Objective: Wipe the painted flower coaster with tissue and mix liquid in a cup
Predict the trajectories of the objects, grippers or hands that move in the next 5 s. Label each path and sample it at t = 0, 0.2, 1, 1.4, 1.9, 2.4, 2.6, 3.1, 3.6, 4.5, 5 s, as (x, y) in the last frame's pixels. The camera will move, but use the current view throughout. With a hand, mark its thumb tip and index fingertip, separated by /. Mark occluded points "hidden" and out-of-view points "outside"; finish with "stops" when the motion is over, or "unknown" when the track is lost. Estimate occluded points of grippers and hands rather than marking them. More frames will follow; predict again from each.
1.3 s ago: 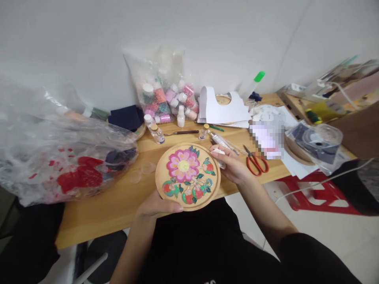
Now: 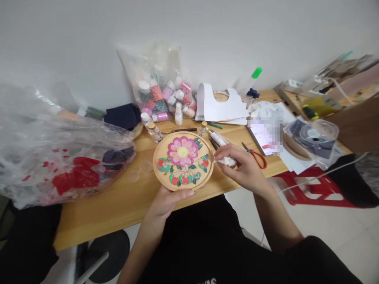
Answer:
round wooden coaster with painted flower: (183, 162) (182, 162) (184, 162) (182, 168) (183, 173) (183, 171) stops
crumpled white tissue: (227, 161) (224, 162) (225, 164) (222, 167) (234, 171) (231, 168) (229, 167) (224, 166) (223, 163) stops
left hand: (196, 194)/(194, 170) (196, 194)/(194, 171) (199, 194)/(197, 174) (198, 201)/(194, 176) (198, 209)/(194, 179) (200, 205)/(195, 177) stops
right hand: (220, 164)/(216, 162) (218, 165)/(213, 162) (220, 165)/(211, 156) (218, 165)/(209, 155) (227, 171)/(221, 157) (224, 170)/(214, 155) (223, 169)/(213, 153) (218, 168)/(208, 151) (217, 166)/(206, 147) stops

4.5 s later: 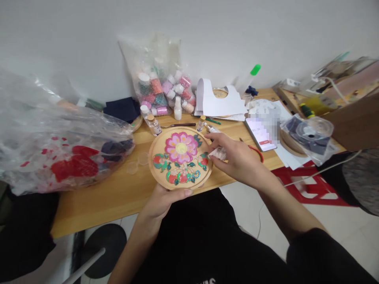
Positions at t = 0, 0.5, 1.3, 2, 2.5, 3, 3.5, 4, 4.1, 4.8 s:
round wooden coaster with painted flower: (181, 159) (181, 160) (181, 162) (182, 162) (182, 162) (183, 163) (183, 163) (184, 164) stops
left hand: (196, 194)/(193, 168) (195, 193)/(191, 168) (193, 195)/(190, 169) (193, 197)/(190, 168) (194, 196)/(192, 171) (195, 197)/(193, 173) (195, 199)/(193, 174) (194, 202)/(194, 179) (192, 203)/(192, 176) (190, 207)/(192, 176)
right hand: (213, 156)/(203, 139) (213, 156)/(203, 140) (212, 162)/(204, 146) (215, 160)/(208, 144) (215, 163)/(206, 147) (215, 163)/(205, 148) (216, 159)/(206, 144) (217, 155)/(206, 142) (217, 156)/(206, 143) (215, 160)/(205, 152)

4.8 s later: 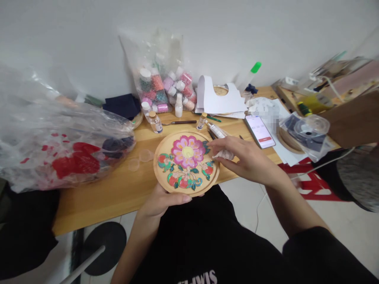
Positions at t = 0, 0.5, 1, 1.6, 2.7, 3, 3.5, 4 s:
crumpled white tissue: (224, 155) (226, 153) (230, 149) (233, 145) (231, 148) (231, 146) (233, 146) (225, 152)
right hand: (218, 156)/(208, 148) (218, 156)/(209, 145) (217, 152)/(213, 137) (220, 152)/(222, 147) (218, 146)/(221, 150) (218, 149)/(219, 148) (220, 148)/(218, 150) (217, 154)/(210, 150)

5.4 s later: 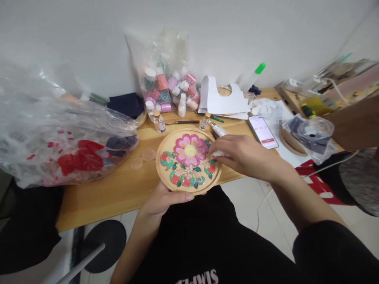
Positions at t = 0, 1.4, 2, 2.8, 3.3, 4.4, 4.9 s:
crumpled white tissue: (220, 154) (220, 149) (221, 153) (221, 155) (220, 156) (225, 155) (241, 136)
right hand: (214, 155)/(210, 157) (214, 153)/(210, 152) (216, 153)/(209, 152) (220, 157)/(209, 153) (223, 160)/(209, 158) (225, 156)/(214, 160) (237, 144)/(233, 143)

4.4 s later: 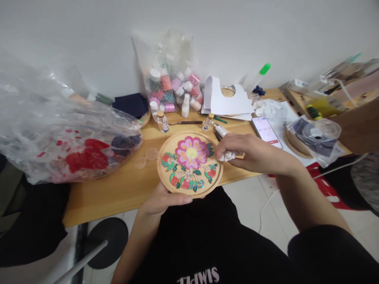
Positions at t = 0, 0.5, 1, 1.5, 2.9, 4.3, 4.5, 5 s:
crumpled white tissue: (229, 155) (245, 137) (230, 149) (239, 159) (230, 163) (220, 170) stops
left hand: (195, 204)/(197, 173) (193, 201)/(196, 173) (195, 197)/(198, 171) (198, 196)/(200, 177) (197, 192)/(197, 169) (187, 186)/(170, 154) (186, 183)/(172, 155) (186, 182)/(174, 154)
right hand: (229, 157)/(217, 161) (241, 146)/(236, 144) (231, 150)/(225, 157) (239, 162)/(230, 164) (217, 153)/(227, 161) (212, 159)/(219, 165) (212, 159)/(219, 166) (211, 159)/(216, 167)

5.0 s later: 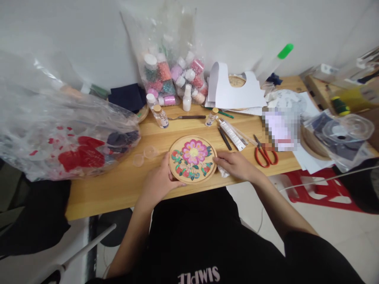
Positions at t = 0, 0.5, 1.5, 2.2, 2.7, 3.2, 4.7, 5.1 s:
crumpled white tissue: (223, 170) (224, 171) (230, 171) (228, 171) (223, 170) (219, 163) (229, 156) (222, 142)
left hand: (185, 182)/(174, 151) (184, 184)/(172, 152) (184, 183)/(172, 152) (182, 186)/(169, 153) (182, 187)/(169, 154) (185, 180)/(170, 152) (179, 184)/(169, 163) (170, 186)/(169, 172)
right hand: (213, 159)/(218, 167) (213, 159)/(220, 168) (216, 160)/(228, 167) (214, 160)/(229, 167) (211, 159)/(226, 167) (212, 151)/(218, 161) (222, 155)/(223, 152) (218, 145)/(214, 135)

